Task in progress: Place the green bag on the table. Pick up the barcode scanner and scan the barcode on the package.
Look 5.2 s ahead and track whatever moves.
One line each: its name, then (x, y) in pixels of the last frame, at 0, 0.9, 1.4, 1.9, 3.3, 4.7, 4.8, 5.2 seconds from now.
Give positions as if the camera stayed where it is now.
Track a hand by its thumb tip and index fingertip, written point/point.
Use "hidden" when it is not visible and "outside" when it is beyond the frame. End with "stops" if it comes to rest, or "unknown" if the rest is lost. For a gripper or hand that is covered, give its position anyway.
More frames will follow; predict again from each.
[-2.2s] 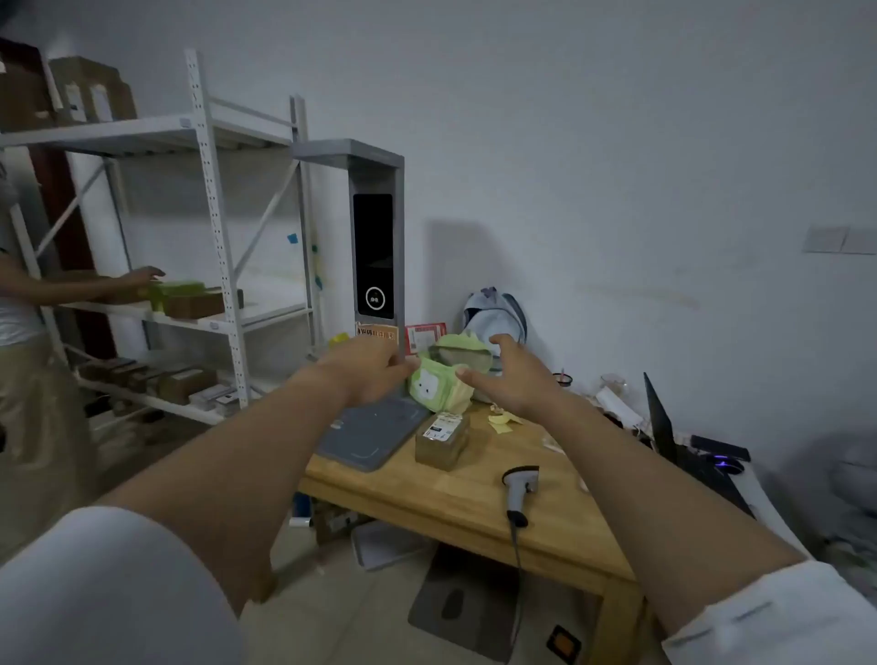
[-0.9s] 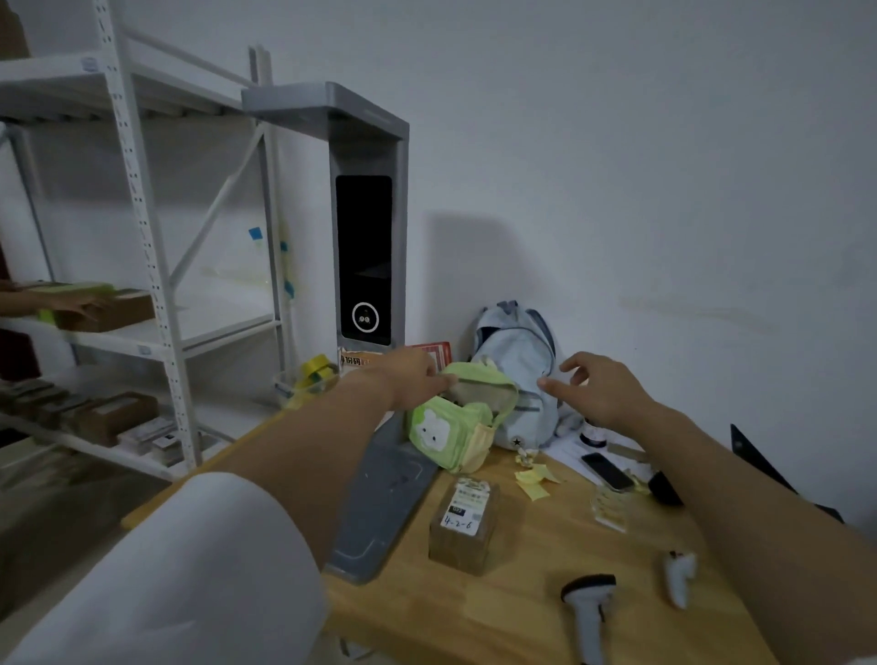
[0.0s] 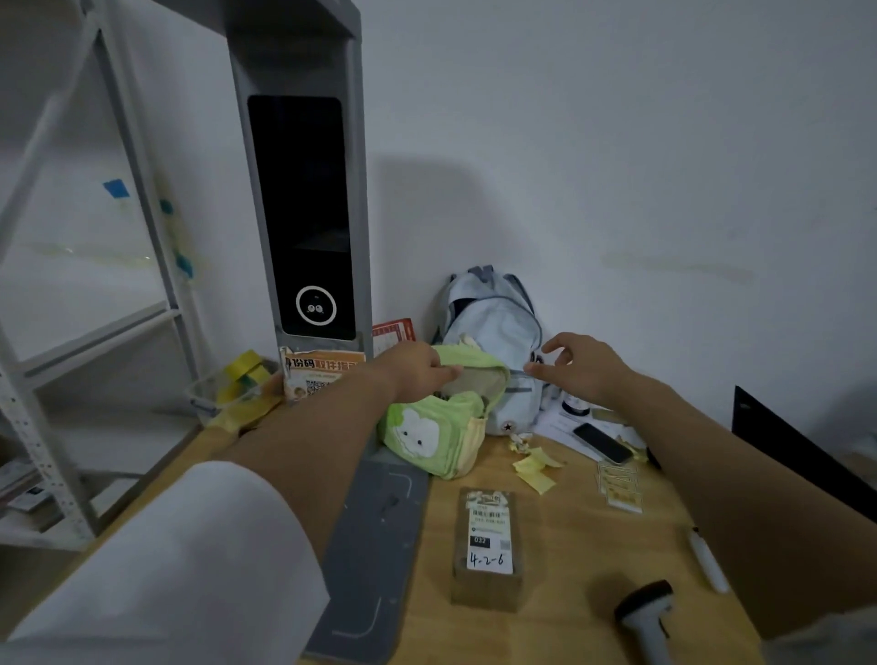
gray and black corded barcode scanner: (648, 624) (648, 624) (648, 624) (648, 624) (576, 445) (509, 471) stops
left hand: (459, 364)/(426, 388) (529, 363)/(504, 371) (583, 442)/(563, 430) (577, 509)/(558, 508) (507, 406)/(497, 428) (467, 547)/(472, 544) stops
right hand: (522, 362)/(541, 350) (582, 376)/(601, 368) (629, 471)/(663, 458) (638, 604)/(670, 613) (558, 449)/(567, 461) (497, 474)/(505, 485) (496, 476)/(505, 487) (505, 470)/(508, 483)

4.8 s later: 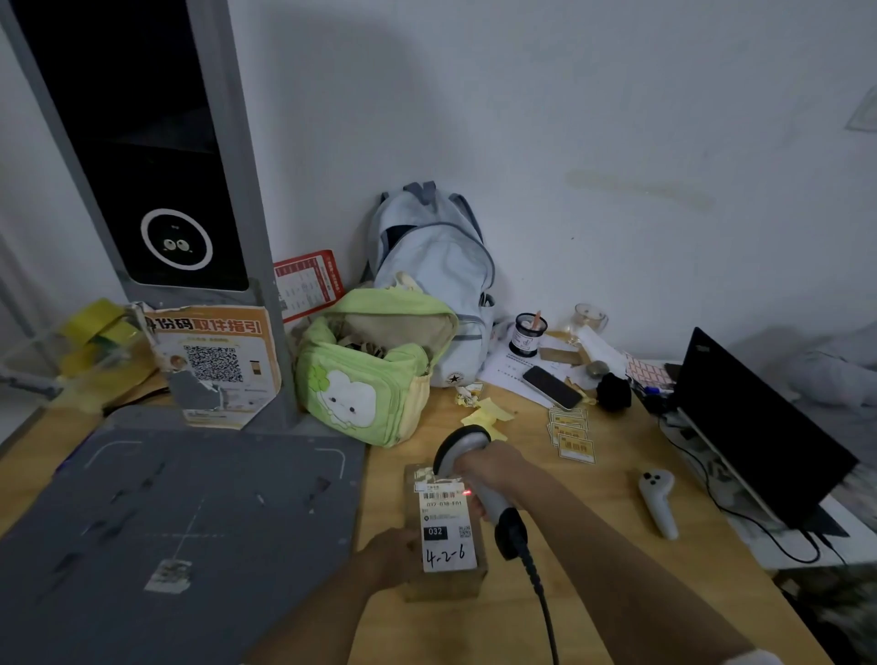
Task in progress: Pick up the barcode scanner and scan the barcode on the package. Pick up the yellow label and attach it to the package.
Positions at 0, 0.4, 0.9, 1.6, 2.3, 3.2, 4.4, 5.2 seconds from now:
gray and black corded barcode scanner: (474, 466) (476, 463) (486, 442) (585, 549) (553, 602) (543, 571) stops
yellow label with Chinese characters: (574, 447) (574, 447) (574, 447) (574, 447) (574, 447) (574, 447) (577, 442) (555, 428)
left hand: (417, 548)/(425, 542) (416, 557)/(425, 540) (416, 562)/(417, 537) (426, 547)/(423, 543) (416, 557)/(415, 531) (485, 484)/(490, 482) (563, 455)/(563, 455) (556, 419)/(556, 411)
right hand: (455, 471)/(467, 486) (465, 462)/(470, 480) (469, 450)/(479, 452) (563, 565)/(578, 554) (543, 597)/(565, 590) (594, 508)/(584, 524) (586, 445)/(589, 443) (560, 423)/(561, 423)

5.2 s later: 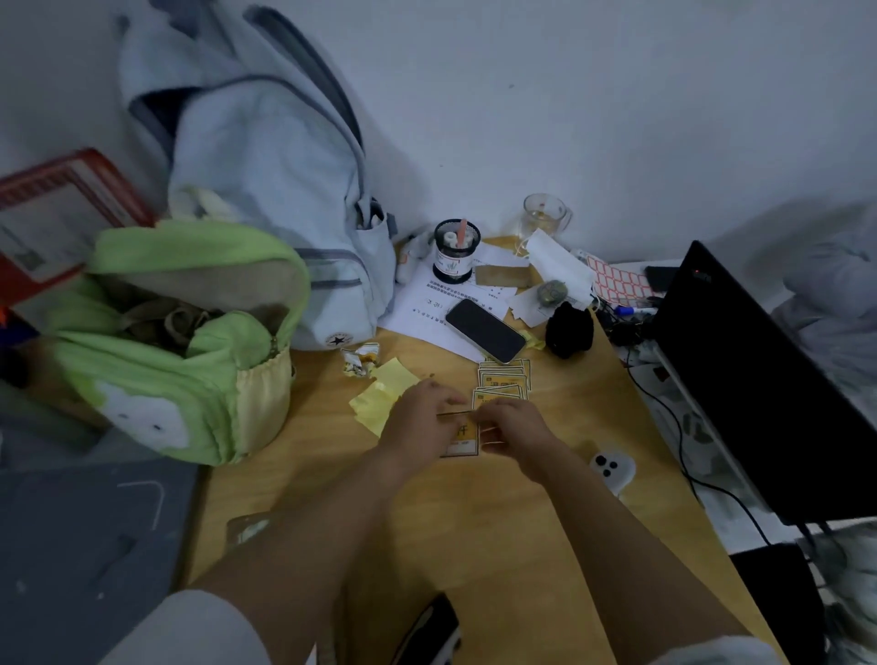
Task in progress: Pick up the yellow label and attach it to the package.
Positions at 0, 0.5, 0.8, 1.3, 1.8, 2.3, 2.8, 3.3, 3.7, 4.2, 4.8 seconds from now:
yellow label with Chinese characters: (460, 433) (314, 487) (220, 559) (174, 622) (177, 619) (170, 622) (194, 587) (158, 532) (187, 506) (280, 441) (359, 433)
pale yellow label backing paper: hidden hidden hidden hidden hidden hidden hidden (249, 462) (174, 468) (252, 429) (373, 455)
left hand: (464, 417)/(467, 401) (323, 454)/(334, 444) (231, 533)/(246, 521) (190, 578)/(196, 584) (180, 569)/(190, 570) (157, 528)/(161, 544) (182, 572)/(189, 523) (168, 548)/(77, 573) (74, 558)/(43, 577) (182, 498)/(197, 478) (342, 444)/(359, 426)
right hand: (473, 418)/(474, 418) (333, 451)/(326, 456) (258, 512)/(231, 528) (210, 571)/(187, 595) (228, 537)/(209, 560) (182, 517)/(164, 539) (201, 526)/(185, 533) (191, 488)/(190, 468) (242, 449)/(219, 454) (342, 425)/(324, 413) (409, 422)/(394, 417)

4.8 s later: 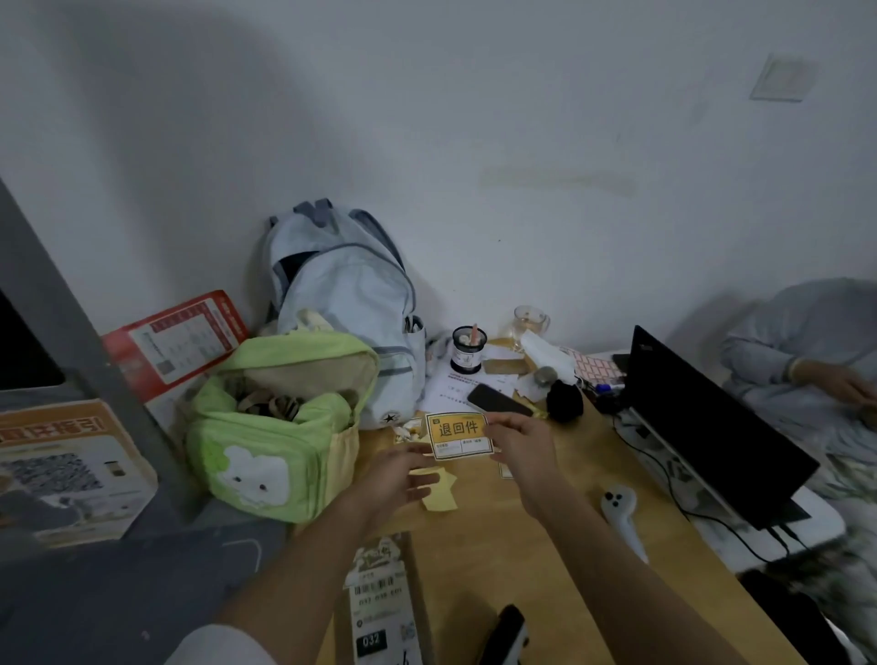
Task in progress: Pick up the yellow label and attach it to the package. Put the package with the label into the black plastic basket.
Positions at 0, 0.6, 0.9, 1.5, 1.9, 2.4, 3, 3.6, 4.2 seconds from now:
small brown cardboard package marked 4-2-6: (382, 614) (382, 614) (382, 614) (382, 614) (382, 614) (382, 614) (382, 614) (386, 559) (459, 430)
yellow label with Chinese characters: (459, 435) (407, 437) (385, 440) (373, 479) (369, 506) (372, 546) (370, 549) (372, 487) (462, 332)
left hand: (433, 461)/(441, 451) (388, 449)/(376, 454) (369, 453)/(356, 464) (352, 498)/(345, 494) (346, 520)/(343, 520) (358, 559)/(350, 563) (358, 562)/(318, 568) (353, 503)/(353, 518) (425, 356)/(418, 358)
right hand: (484, 431)/(478, 424) (431, 446)/(426, 428) (410, 451)/(412, 433) (401, 491)/(397, 481) (393, 517)/(417, 487) (393, 551)/(407, 536) (391, 551)/(421, 536) (392, 496)/(418, 518) (492, 362)/(498, 386)

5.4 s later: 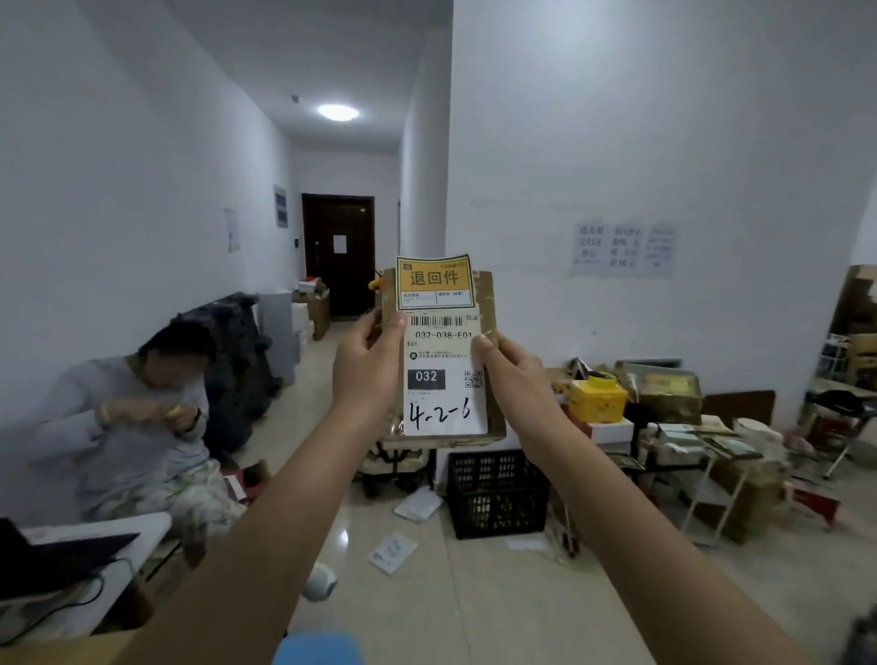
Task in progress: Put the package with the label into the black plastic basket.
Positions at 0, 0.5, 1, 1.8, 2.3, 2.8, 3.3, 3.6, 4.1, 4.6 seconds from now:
small brown cardboard package marked 4-2-6: (441, 359) (561, 371) (535, 342) (510, 314) (517, 314) (506, 320) (495, 326) (491, 341) (486, 373) (489, 410)
yellow label with Chinese characters: (436, 282) (561, 309) (535, 301) (509, 286) (516, 290) (506, 300) (493, 308) (489, 325) (484, 359) (486, 399)
left hand: (400, 311)/(411, 313) (533, 329)/(532, 335) (519, 312)/(514, 317) (497, 293)/(497, 300) (506, 298)/(509, 300) (498, 305)/(499, 309) (487, 312)/(488, 316) (483, 328)/(487, 331) (478, 361)/(480, 365) (480, 400)/(478, 403)
right hand: (477, 338)/(462, 337) (598, 345)/(577, 348) (552, 319)/(544, 331) (522, 298)/(519, 304) (528, 304)/(525, 307) (516, 312)/(515, 316) (502, 316)/(503, 320) (498, 333)/(499, 337) (491, 367)/(494, 370) (493, 405)/(492, 407)

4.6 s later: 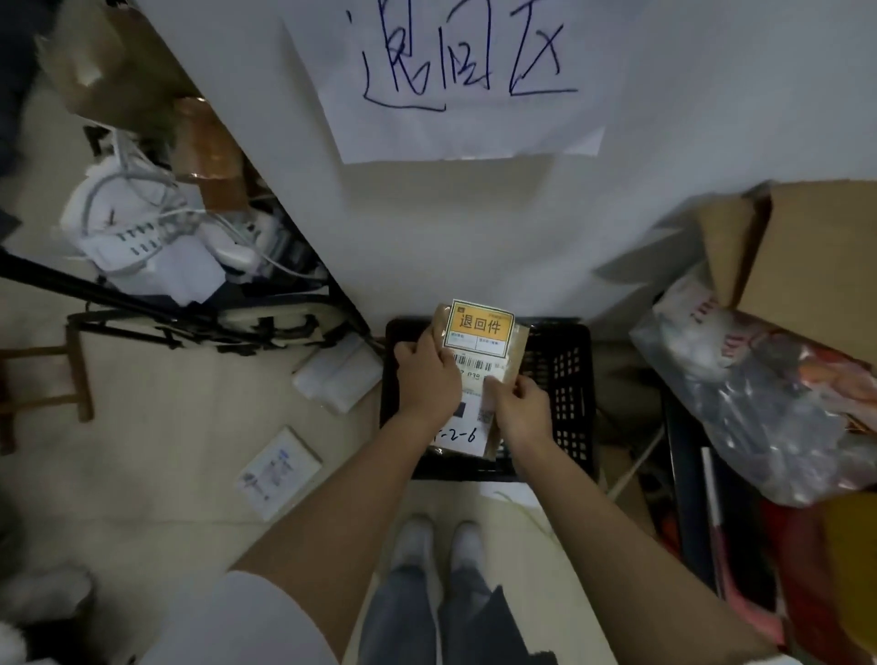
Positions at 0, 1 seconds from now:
small brown cardboard package marked 4-2-6: (473, 383) (451, 402)
yellow label with Chinese characters: (480, 328) (461, 375)
left hand: (443, 346)/(441, 337) (436, 385)/(432, 376)
right hand: (491, 381)/(489, 377) (483, 397)/(487, 387)

